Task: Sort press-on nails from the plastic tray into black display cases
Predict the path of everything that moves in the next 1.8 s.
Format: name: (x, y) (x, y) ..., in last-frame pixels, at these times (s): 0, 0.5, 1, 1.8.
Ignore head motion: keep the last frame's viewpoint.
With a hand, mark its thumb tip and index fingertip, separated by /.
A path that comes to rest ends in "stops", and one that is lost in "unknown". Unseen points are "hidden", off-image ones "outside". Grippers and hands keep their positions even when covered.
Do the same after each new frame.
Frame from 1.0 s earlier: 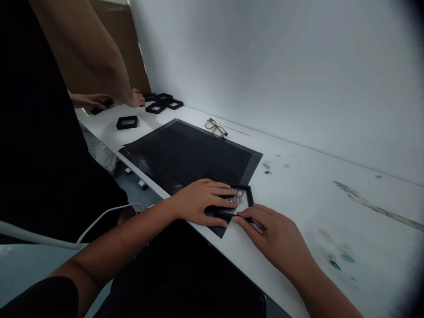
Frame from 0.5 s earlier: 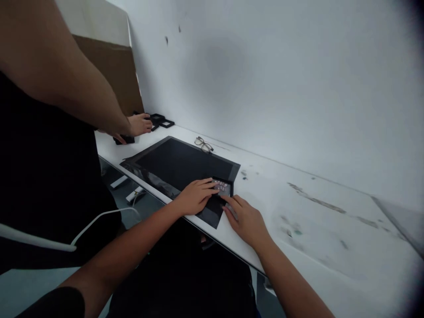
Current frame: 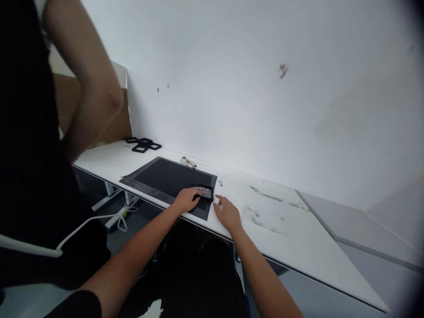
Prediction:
black display case with press-on nails: (205, 193) (204, 195) (205, 193) (187, 180)
left hand: (203, 199)/(202, 192) (202, 200)/(202, 192) (203, 198)/(202, 190) (189, 185)/(186, 179)
right hand: (213, 204)/(216, 198) (211, 205)/(214, 199) (212, 205)/(214, 199) (265, 226)/(271, 217)

